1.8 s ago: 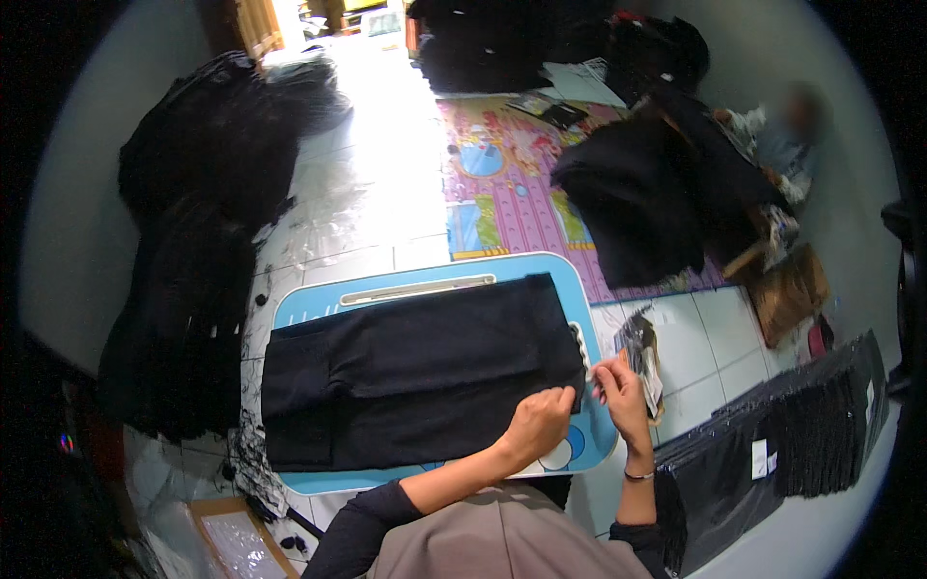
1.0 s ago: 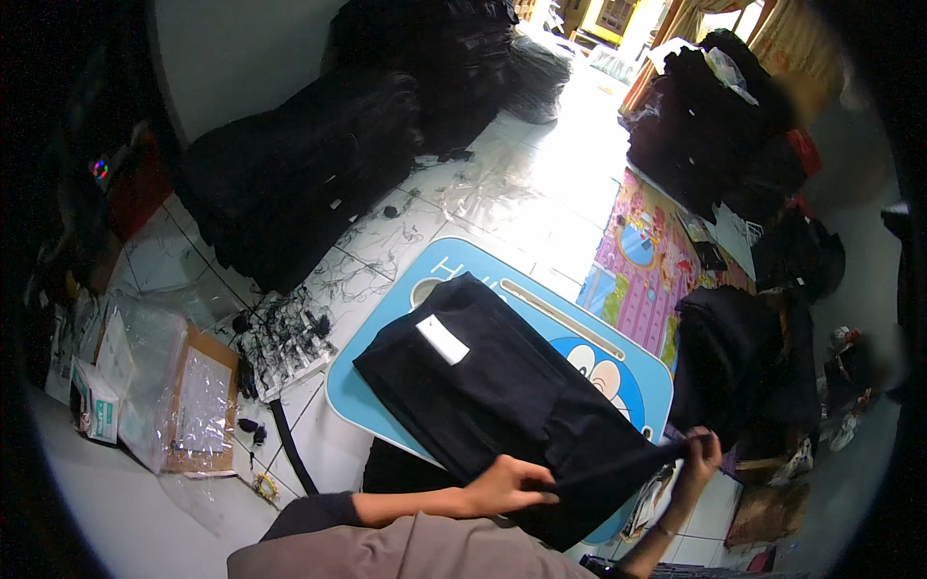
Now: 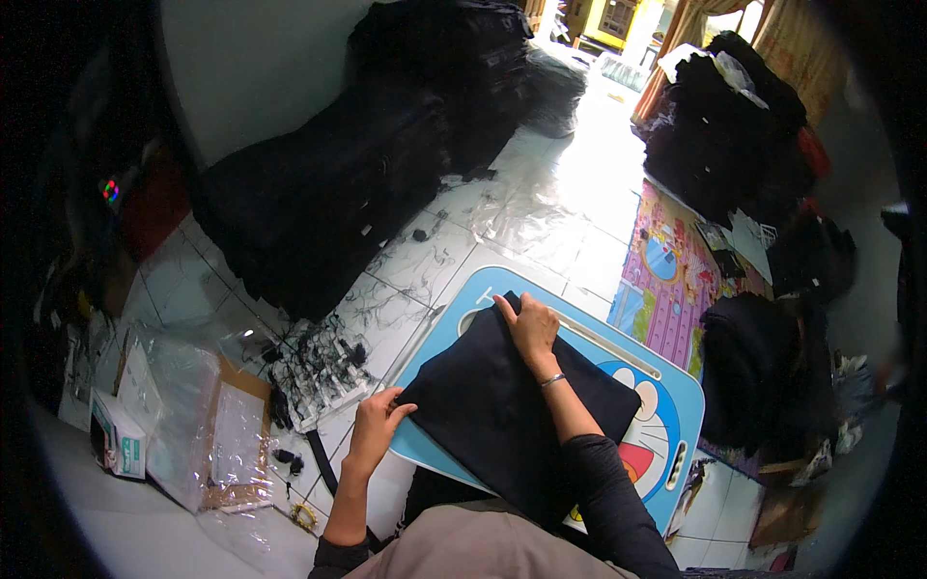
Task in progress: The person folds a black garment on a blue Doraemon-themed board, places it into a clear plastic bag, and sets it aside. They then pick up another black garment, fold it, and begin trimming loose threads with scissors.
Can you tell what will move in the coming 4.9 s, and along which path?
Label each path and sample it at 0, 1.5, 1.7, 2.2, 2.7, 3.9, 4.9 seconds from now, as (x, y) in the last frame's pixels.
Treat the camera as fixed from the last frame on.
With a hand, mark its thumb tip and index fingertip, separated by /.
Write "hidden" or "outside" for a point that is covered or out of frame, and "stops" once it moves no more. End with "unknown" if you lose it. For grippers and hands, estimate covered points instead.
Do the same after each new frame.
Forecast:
black garment with white tags: (514, 408) (588, 413) (584, 417) (582, 419) (573, 413) (578, 408) (581, 409)
left hand: (414, 407)/(404, 397) (540, 360)/(534, 357) (567, 304)/(561, 294) (544, 315)/(543, 307) (560, 311)/(545, 312) (511, 370)/(518, 353) (504, 351)/(490, 334)
right hand: (495, 300)/(524, 311) (627, 481)/(636, 461) (614, 441)/(638, 421) (665, 372)/(670, 379) (649, 373)/(656, 381) unknown

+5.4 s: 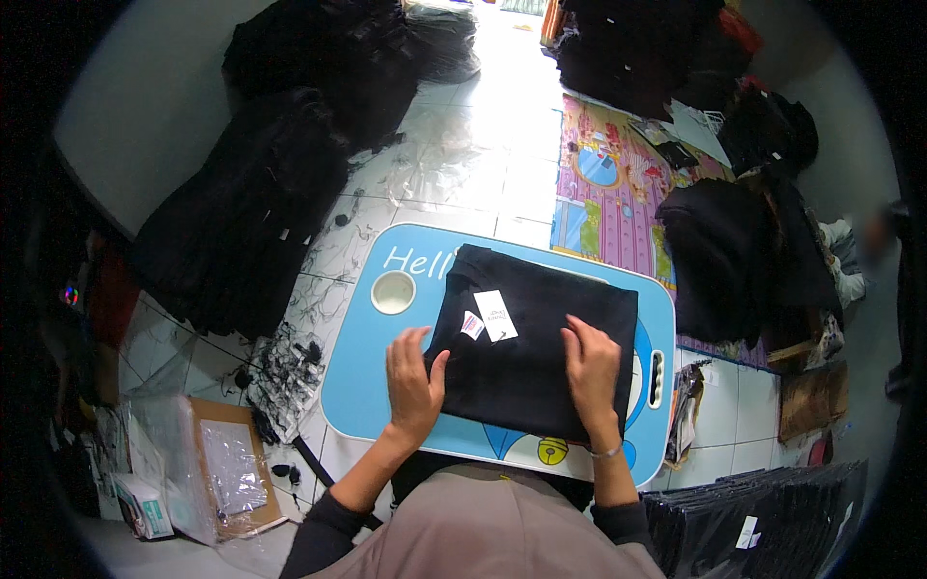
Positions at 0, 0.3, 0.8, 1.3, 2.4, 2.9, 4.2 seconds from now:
black garment with white tags: (536, 345) (532, 347) (532, 350) (523, 350) (493, 349) (553, 335) (620, 376)
clear plastic bag: hidden hidden hidden hidden hidden (174, 443) (477, 361)
left hand: (445, 354)/(433, 340) (457, 387)/(420, 363) (414, 398)/(454, 378) (410, 390)/(434, 374) (432, 294)/(433, 296) (185, 354)/(187, 359) (464, 446)/(467, 399)
right hand: (566, 335)/(573, 318) (480, 307)/(497, 274) (461, 317)/(458, 273) (535, 434)/(548, 384) (448, 313)/(429, 288) (533, 276)/(523, 250) (649, 311)/(655, 292)

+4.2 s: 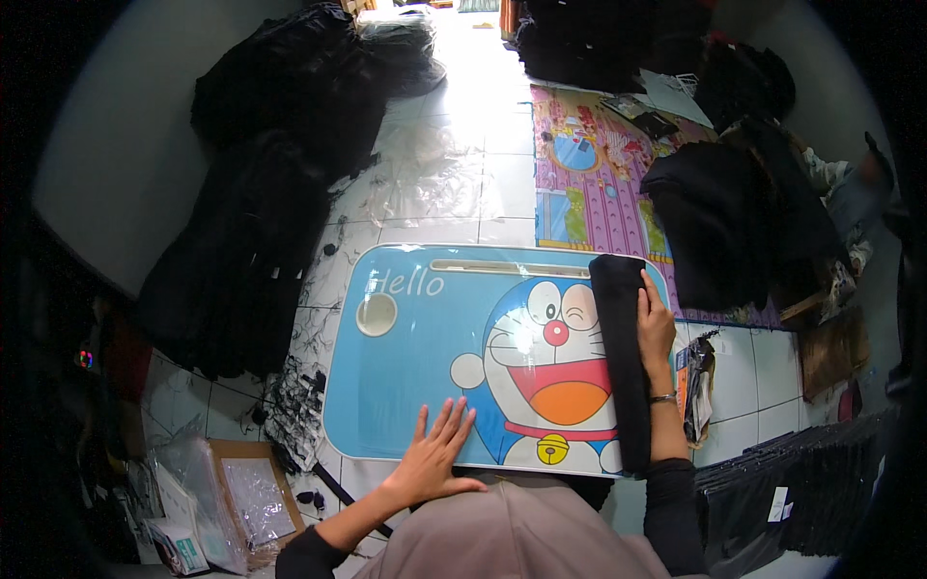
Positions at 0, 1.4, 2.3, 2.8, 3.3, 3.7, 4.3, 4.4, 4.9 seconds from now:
black garment with white tags: (623, 362) (622, 364) (633, 372) (579, 403) (556, 435) (557, 439) (552, 427) (541, 406) (532, 302)
clear plastic bag: (471, 369) (452, 371) (444, 362) (447, 350) (442, 355) (457, 346) (486, 349) (480, 347) (517, 311)
left hand: (470, 454)/(465, 408) (397, 377)/(345, 354) (430, 413)/(433, 379) (492, 359)/(491, 322) (493, 353)/(490, 316) (531, 374)/(530, 344) (487, 420)/(492, 439) (485, 416)/(488, 439) (474, 415)/(468, 422)
right hand: (642, 291)/(646, 270) (643, 292)/(648, 270) (642, 301)/(655, 268) (574, 356)/(573, 317) (525, 392)/(517, 357) (540, 390)/(552, 361) (607, 498)/(611, 479) (597, 476)/(600, 460) (596, 375)/(608, 364)

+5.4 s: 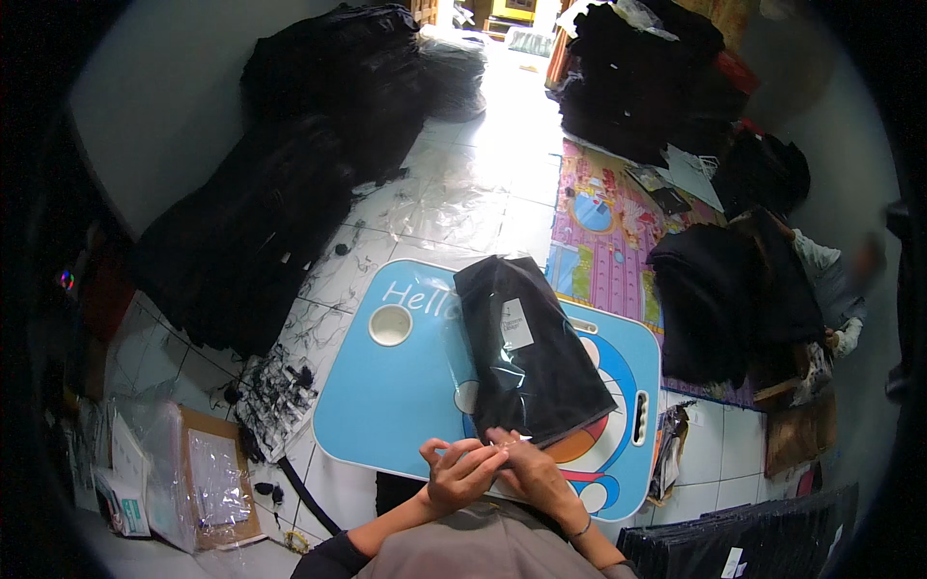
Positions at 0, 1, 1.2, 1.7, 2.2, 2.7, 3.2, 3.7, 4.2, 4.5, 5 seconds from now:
black garment with white tags: (530, 352) (501, 359) (496, 354) (489, 350) (481, 353) (583, 263) (529, 391) (524, 399) (489, 397) (477, 409) (492, 411)
clear plastic bag: (514, 355) (494, 361) (493, 360) (492, 355) (483, 357) (583, 268) (530, 391) (525, 399) (489, 397) (476, 408) (491, 409)
left hand: (495, 459)/(504, 452) (453, 430)/(452, 454) (420, 370)/(418, 374) (417, 305)/(406, 275) (383, 369)/(368, 339) (382, 376)/(369, 347) (470, 486)/(487, 475) (490, 512)/(518, 502) (398, 461)/(415, 451) (362, 441)/(369, 440) (360, 402)/(371, 397)
right hand: (506, 465)/(502, 435) (434, 317)/(405, 289) (414, 312)/(398, 285) (461, 483)/(444, 451) (549, 345)/(567, 332) (589, 277)/(599, 275) (563, 413)/(592, 384) (451, 346)/(455, 313) (536, 464)/(536, 391) (532, 492)/(542, 465) (586, 444)/(585, 439)

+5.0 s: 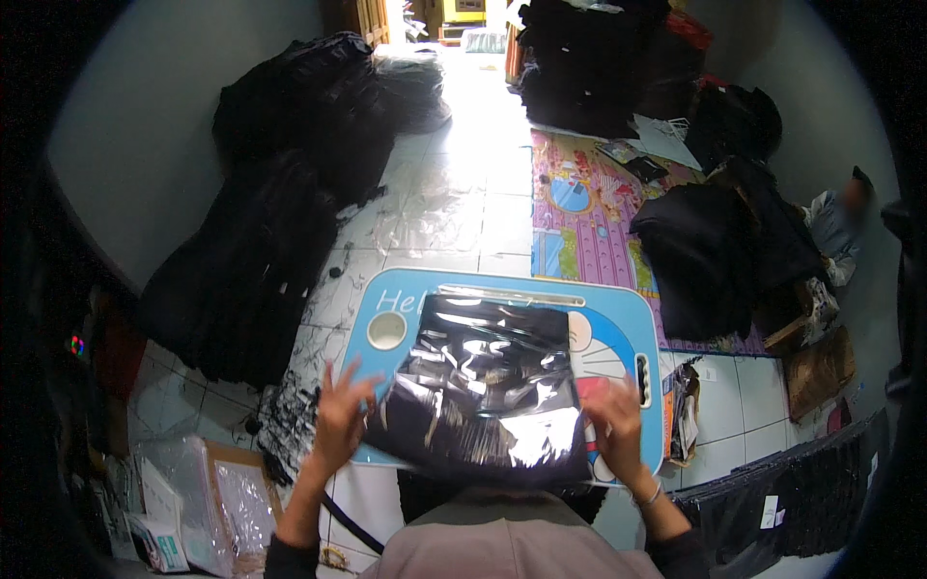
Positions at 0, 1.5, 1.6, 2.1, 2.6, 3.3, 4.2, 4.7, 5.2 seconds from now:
black garment with white tags: (488, 391) (501, 363) (500, 363) (500, 344) stops
clear plastic bag: (488, 391) (501, 369) (500, 368) (498, 350) stops
left hand: (367, 403)/(375, 397) (497, 303)/(476, 276) (496, 304)/(475, 276) (465, 390)/(451, 355) (429, 408)/(415, 408) (424, 447)/(425, 417) (422, 435)/(416, 432) (422, 414)/(417, 414) (414, 440)/(410, 413)
right hand: (590, 411)/(586, 406) (501, 320)/(510, 286) (501, 319)/(511, 286) (472, 376)/(482, 343) (525, 390)/(527, 382) (440, 448)/(449, 440) (514, 442)/(521, 419) (552, 426)/(567, 422) (598, 418)/(594, 401)

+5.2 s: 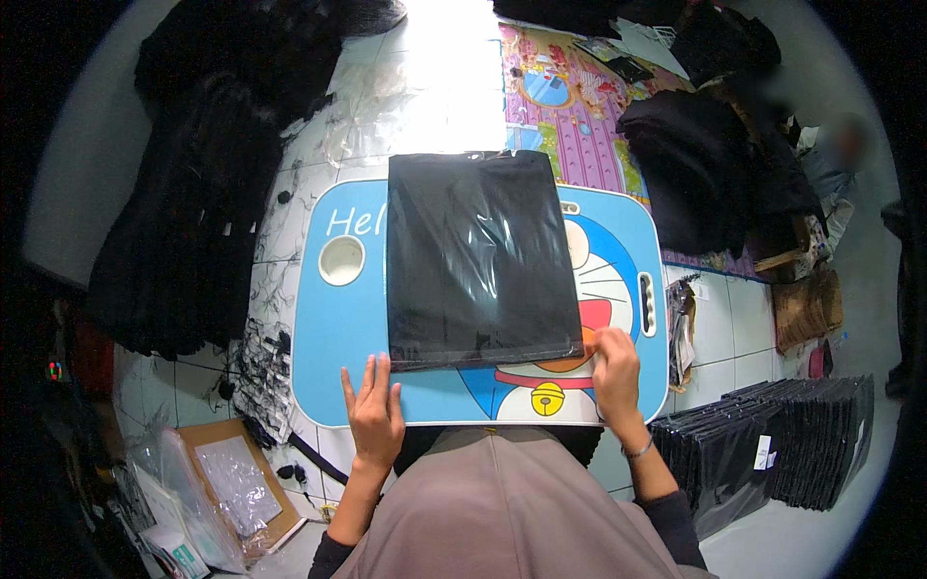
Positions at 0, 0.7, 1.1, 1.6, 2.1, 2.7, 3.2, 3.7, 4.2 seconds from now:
black garment with white tags: (482, 261) (516, 267) (509, 265) (501, 306) (737, 360) (736, 490) (711, 461) (712, 455) hidden
clear plastic bag: (482, 261) (515, 267) (505, 265) (496, 303) (729, 352) (735, 489) (711, 461) (712, 455) hidden
left hand: (392, 386)/(382, 356) (383, 381)/(363, 345) (500, 378)/(473, 310) (423, 403)/(430, 398) (371, 317)/(367, 291) (379, 323)/(379, 302) (377, 324)/(371, 305) (373, 327)/(374, 308) (280, 273)/(268, 254)
right hand: (596, 345)/(592, 326) (447, 270)/(453, 205) (544, 310)/(563, 272) (478, 418)/(488, 362) (718, 407)/(769, 385) (797, 457)/(790, 479) (752, 440)/(760, 446) (757, 424)/(768, 432) (671, 291)/(682, 256)

